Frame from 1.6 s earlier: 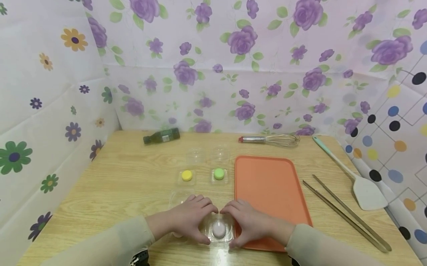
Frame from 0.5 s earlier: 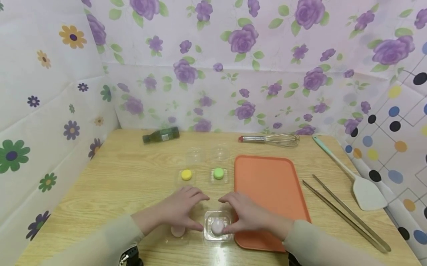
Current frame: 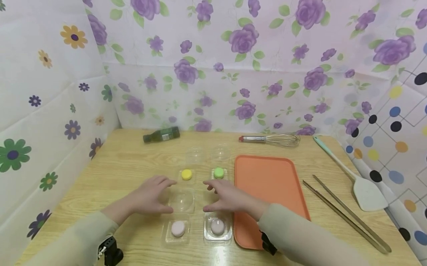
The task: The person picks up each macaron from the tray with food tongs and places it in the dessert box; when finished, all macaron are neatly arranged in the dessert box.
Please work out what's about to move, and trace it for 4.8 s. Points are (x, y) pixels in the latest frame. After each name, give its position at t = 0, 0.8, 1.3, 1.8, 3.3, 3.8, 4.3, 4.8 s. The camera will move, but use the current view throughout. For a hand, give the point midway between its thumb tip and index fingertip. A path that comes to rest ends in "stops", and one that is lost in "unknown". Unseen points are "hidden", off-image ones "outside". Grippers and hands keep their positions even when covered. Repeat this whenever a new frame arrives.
clear plastic dessert box lid: (181, 200) (181, 200) (182, 194) (181, 190) (184, 199) (177, 223) stops
left hand: (175, 194) (174, 195) (175, 191) (177, 187) (177, 198) (171, 220) (170, 225) (172, 224)
right hand: (201, 193) (190, 194) (190, 189) (190, 180) (188, 200) (183, 219) (183, 225) (182, 223)

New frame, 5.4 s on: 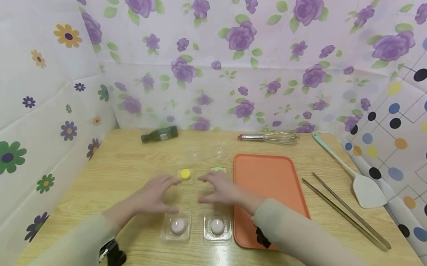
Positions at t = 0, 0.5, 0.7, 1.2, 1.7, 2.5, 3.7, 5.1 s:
clear plastic dessert box lid: (219, 151) (219, 151) (219, 151) (219, 151) (219, 152) (220, 150) (219, 153) (219, 160)
left hand: (179, 193) (201, 154) (205, 149) (207, 148) (210, 150) (213, 150) (215, 151) (214, 159)
right hand: (196, 188) (225, 153) (228, 149) (228, 149) (224, 150) (224, 149) (225, 145) (221, 160)

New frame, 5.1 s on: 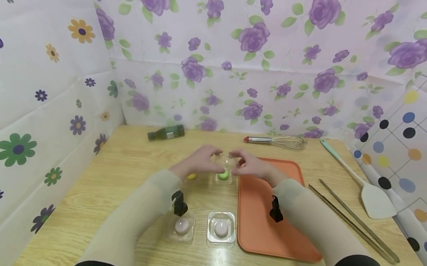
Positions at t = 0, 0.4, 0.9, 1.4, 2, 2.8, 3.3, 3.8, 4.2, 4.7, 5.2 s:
clear plastic dessert box lid: (226, 162) (224, 167) (224, 172) stops
clear plastic dessert box lid: hidden hidden hidden hidden hidden (200, 155) (200, 154) (203, 151) (210, 153) (216, 157) (219, 161)
left hand: (221, 160) (220, 166) (218, 170) (218, 171) (218, 171) (198, 151) (200, 152) (203, 150) (208, 150) (215, 153) (217, 158)
right hand: (228, 161) (224, 167) (223, 171) (223, 171) (224, 172) (223, 164) (224, 164) (227, 162) (224, 157) (221, 153) (221, 151)

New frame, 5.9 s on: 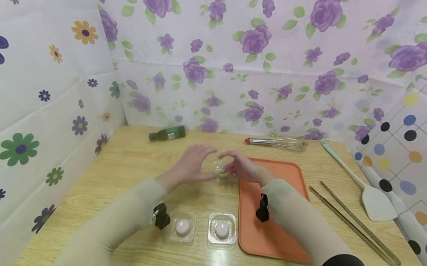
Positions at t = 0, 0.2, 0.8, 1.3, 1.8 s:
clear plastic dessert box lid: (216, 163) (215, 159) (205, 161) (194, 168) (192, 172)
left hand: (214, 161) (209, 156) (200, 159) (192, 167) (189, 170)
right hand: (220, 154) (218, 155) (208, 161) (197, 168) (194, 172)

